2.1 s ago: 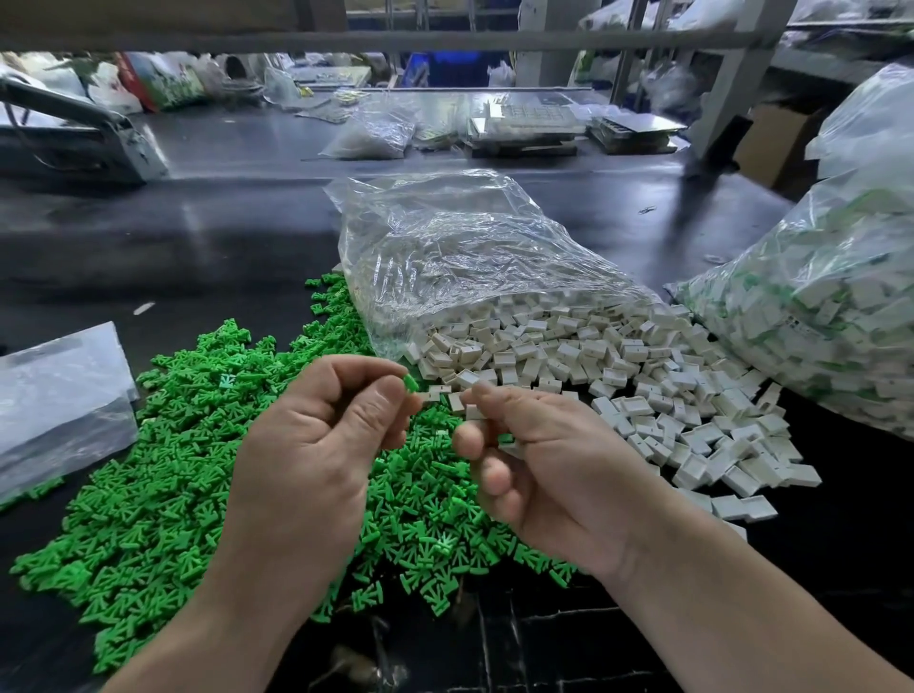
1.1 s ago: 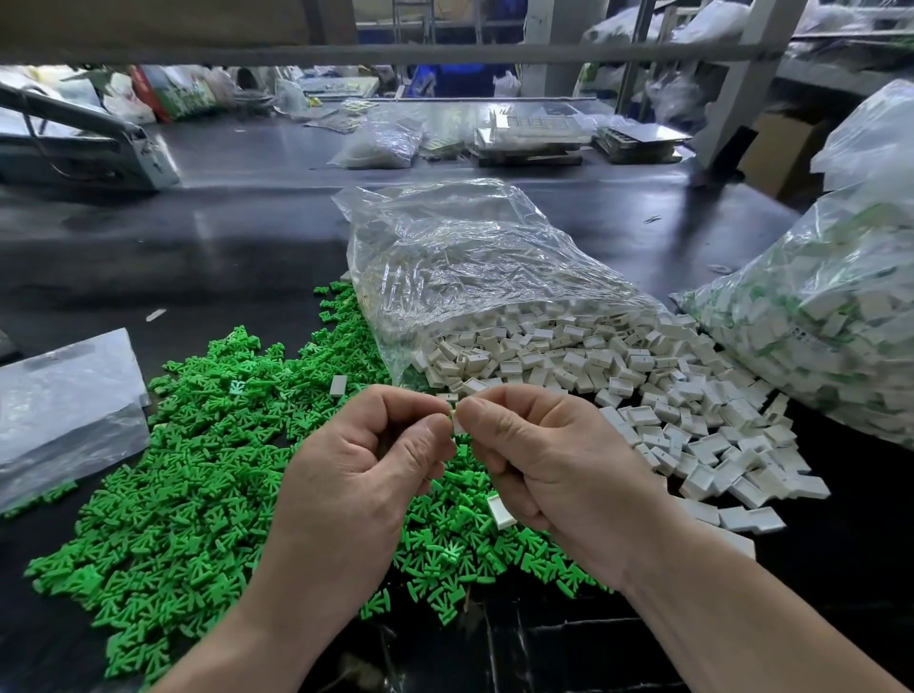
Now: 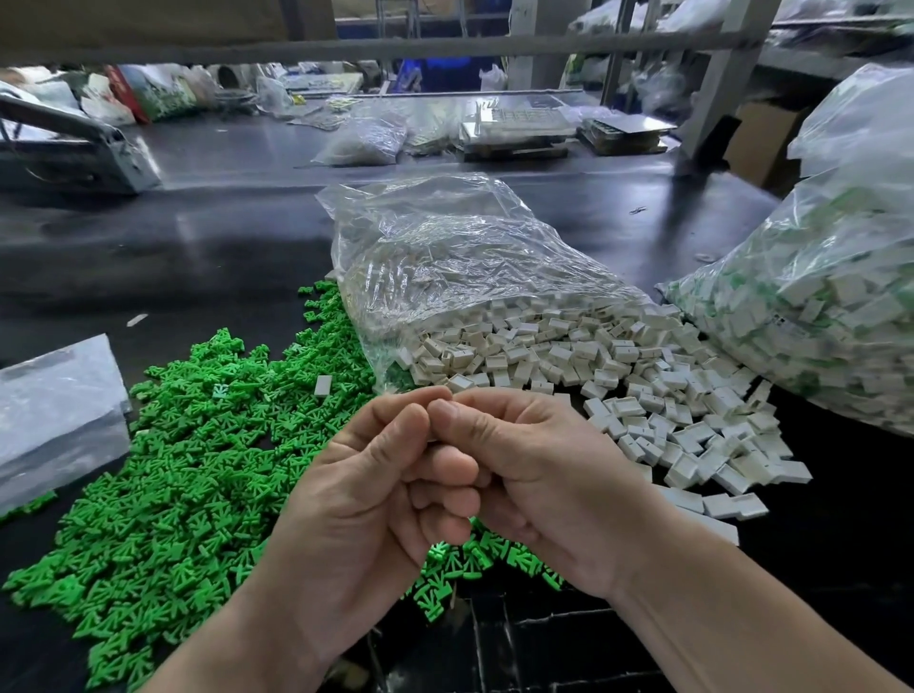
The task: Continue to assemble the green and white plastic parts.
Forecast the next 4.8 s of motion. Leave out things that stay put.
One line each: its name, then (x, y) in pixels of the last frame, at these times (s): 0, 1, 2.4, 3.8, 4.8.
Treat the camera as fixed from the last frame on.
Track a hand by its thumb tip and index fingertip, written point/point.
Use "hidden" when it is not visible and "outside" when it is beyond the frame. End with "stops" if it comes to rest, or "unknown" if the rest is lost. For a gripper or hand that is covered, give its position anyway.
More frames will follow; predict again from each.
green plastic clip: (432, 419) (446, 402) hidden hidden hidden
white plastic housing: hidden hidden (459, 501) (471, 412) (438, 420)
left hand: (442, 430)/(460, 399) (419, 413)/(430, 393) (428, 468)/(430, 456) (424, 440)/(427, 425) (407, 430)/(409, 425)
right hand: (426, 408)/(405, 440) (451, 390)/(471, 435) (447, 502)/(463, 497) (462, 444)/(448, 400) (441, 425)/(433, 431)

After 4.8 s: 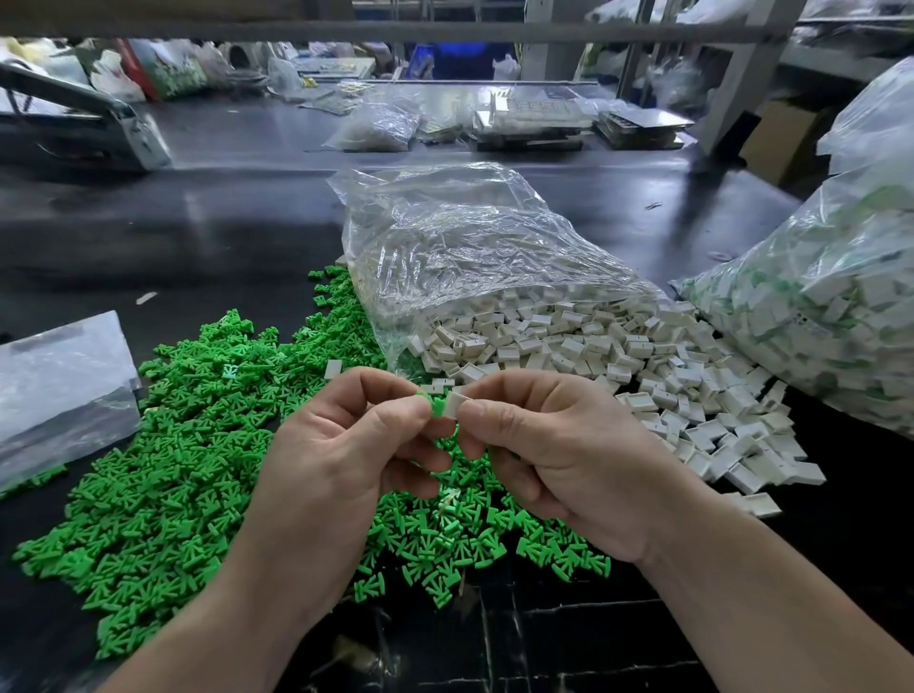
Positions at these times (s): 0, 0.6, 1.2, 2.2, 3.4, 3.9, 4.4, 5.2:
white plastic housing: hidden hidden hidden hidden (535, 430) (515, 389) (491, 414) (492, 405)
bunch of green-and-white parts: hidden hidden hidden hidden hidden (570, 429) (552, 446) (550, 444)
left hand: (424, 415)/(425, 411) (427, 413)/(437, 429) (446, 421)/(449, 439) (380, 348)/(483, 406) (452, 475)/(441, 488) (440, 421)/(447, 435) (417, 402)/(427, 419) (423, 414)/(441, 427)
right hand: (459, 411)/(450, 418) (449, 412)/(443, 435) (453, 415)/(455, 443) (387, 474)/(407, 500) (535, 425)/(543, 429) (522, 402)/(519, 404) (504, 432)/(499, 415) (490, 412)/(478, 398)

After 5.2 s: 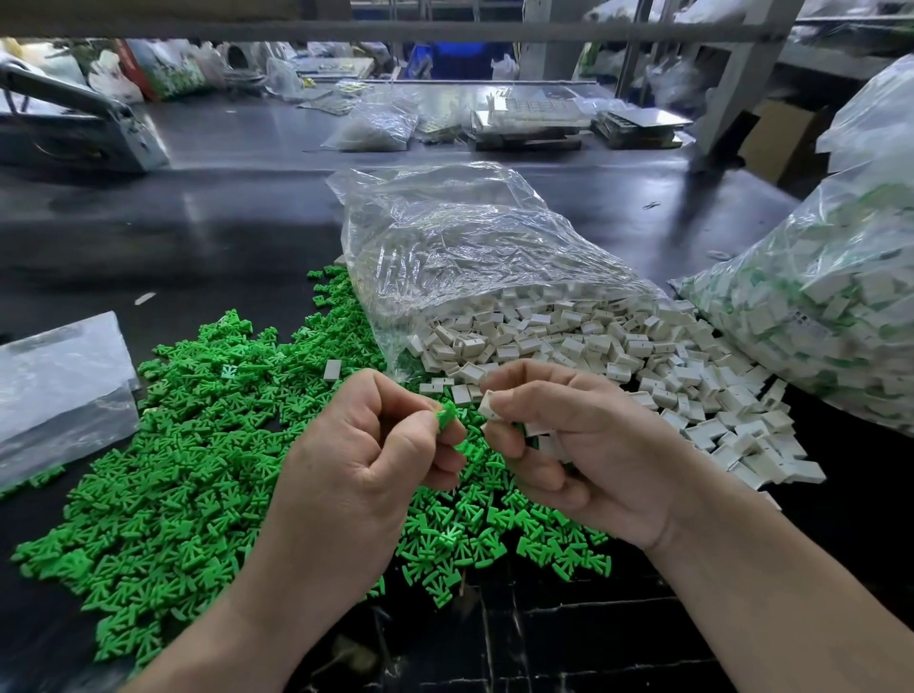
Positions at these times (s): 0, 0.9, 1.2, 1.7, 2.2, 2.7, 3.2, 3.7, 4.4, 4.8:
white plastic housing: (491, 404) (479, 414) (474, 416) (473, 415) (472, 415) (472, 414) (459, 408) (456, 420) (450, 427) (451, 444)
bunch of green-and-white parts: (550, 443) (530, 447) (526, 450) (525, 452) (523, 454) (521, 456) (516, 457) (520, 460) hidden hidden
left hand: (422, 413)/(440, 426) (461, 439)/(446, 406) (440, 425)/(448, 410) (446, 418)/(450, 420) (433, 404)/(462, 407) (428, 414)/(444, 419) (437, 415)/(463, 413) (432, 405)/(447, 413) (439, 416)/(450, 414) (451, 447)/(454, 437)
right hand: (490, 411)/(478, 397) (469, 406)/(460, 400) (466, 401)/(459, 405) (450, 428)/(442, 443) (460, 422)/(459, 430) (461, 422)/(444, 420) (456, 413)/(436, 425) (456, 424)/(447, 447) (449, 425)/(436, 450) (450, 440)/(454, 471)

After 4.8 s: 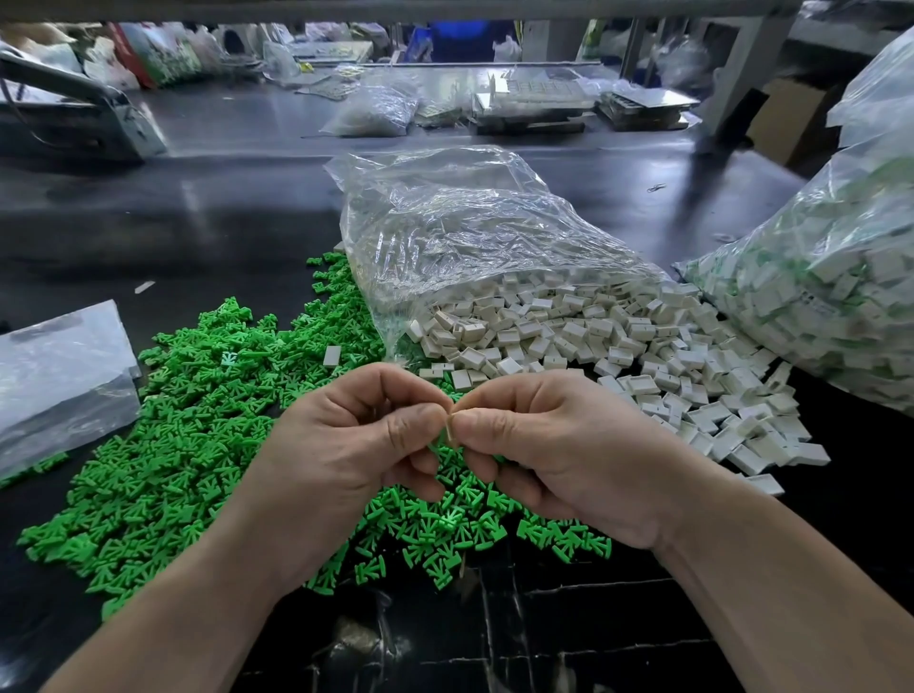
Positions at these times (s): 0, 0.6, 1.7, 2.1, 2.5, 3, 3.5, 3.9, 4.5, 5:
white plastic housing: (450, 427) (453, 415) (455, 422) (458, 398) (456, 397) (452, 398) (451, 400) (456, 401) (463, 414) (454, 398)
green plastic clip: hidden (439, 417) (441, 406) (442, 402) (440, 399) (438, 394) (442, 401) (445, 406) (450, 415) (441, 398)
left hand: (448, 429)/(452, 420) (438, 380)/(454, 406) (440, 405)/(448, 411) (431, 393)/(446, 397) (428, 386)/(440, 389) (430, 385)/(442, 387) (435, 392)/(449, 390) (443, 397)/(458, 393) (447, 409)/(474, 395) (428, 392)/(472, 378)
right hand: (448, 423)/(453, 454) (456, 412)/(472, 448) (452, 407)/(458, 441) (453, 400)/(456, 428) (453, 401)/(447, 423) (450, 400)/(436, 419) (449, 400)/(429, 422) (455, 397)/(445, 423) (465, 413)/(478, 443) (462, 398)/(407, 396)

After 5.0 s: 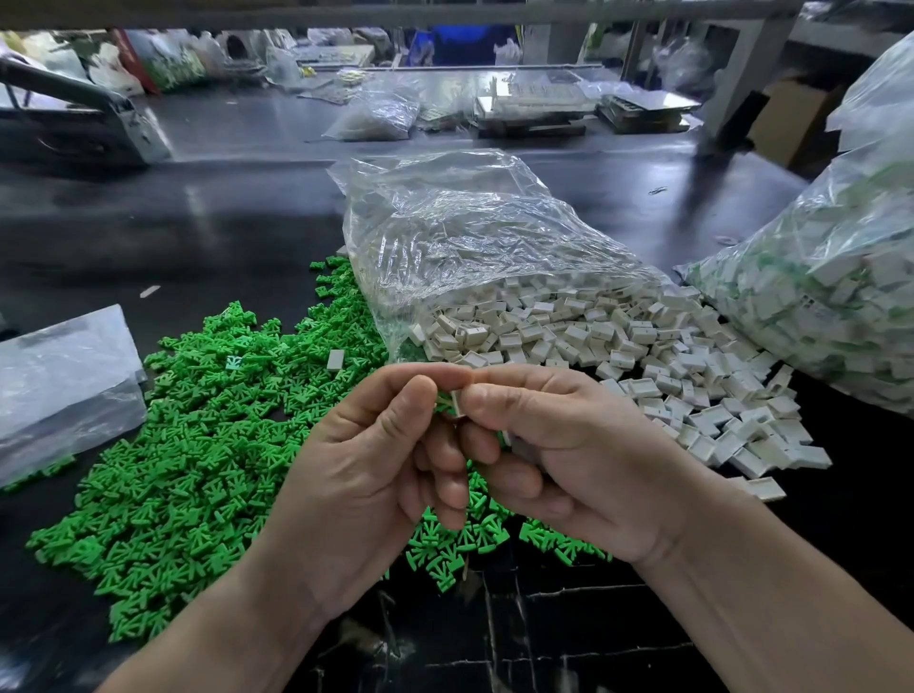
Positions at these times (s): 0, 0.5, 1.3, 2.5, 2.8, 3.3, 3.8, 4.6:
white plastic housing: (457, 403) (445, 388) hidden (457, 396) (458, 398) (459, 398) (486, 379) hidden
green plastic clip: (444, 403) (437, 391) hidden (446, 396) (448, 397) (449, 399) (471, 379) hidden
bunch of green-and-white parts: (521, 447) hidden hidden (508, 441) (509, 442) (511, 440) (527, 429) (615, 378)
left hand: (432, 397)/(475, 383) (430, 391)/(468, 369) (444, 408)/(459, 391) (447, 412)/(443, 391) (466, 416)/(447, 385) (437, 397)/(443, 415) (424, 375)/(428, 369) (469, 471)/(428, 400)
right hand: (465, 403)/(410, 401) (449, 387)/(464, 442) (440, 404)/(431, 453) (460, 394)/(452, 424) (459, 397)/(456, 424) (457, 389)/(455, 419) (481, 384)/(469, 393) (576, 355)/(566, 312)

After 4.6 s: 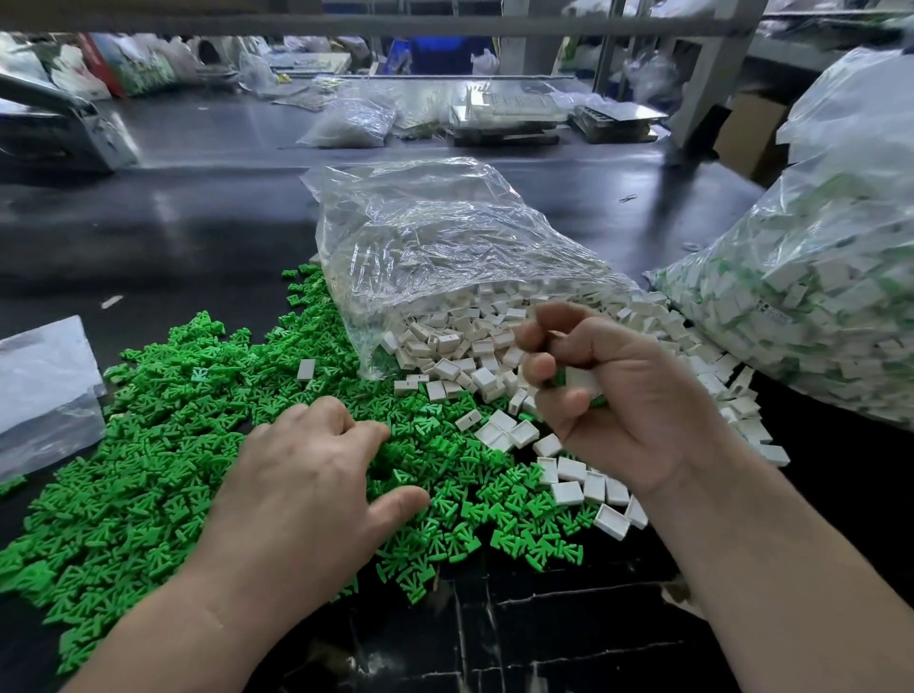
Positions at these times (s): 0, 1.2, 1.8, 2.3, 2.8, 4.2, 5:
white plastic housing: hidden (456, 392) (427, 400) (418, 398) (413, 415) hidden hidden
bunch of green-and-white parts: (580, 383) (505, 434) (490, 456) (477, 460) (484, 474) (481, 479) hidden
left hand: (437, 480)/(399, 409) (411, 419)/(422, 385) (402, 398)/(401, 400) (395, 403)/(402, 405) (398, 406)/(433, 395) (416, 404)/(435, 403) (443, 475)/(421, 448)
right hand: (542, 362)/(533, 319) (466, 413)/(453, 399) (427, 394)/(426, 410) (421, 396)/(421, 415) (418, 409)/(391, 431) (408, 402)/(401, 437) (524, 362)/(522, 368)

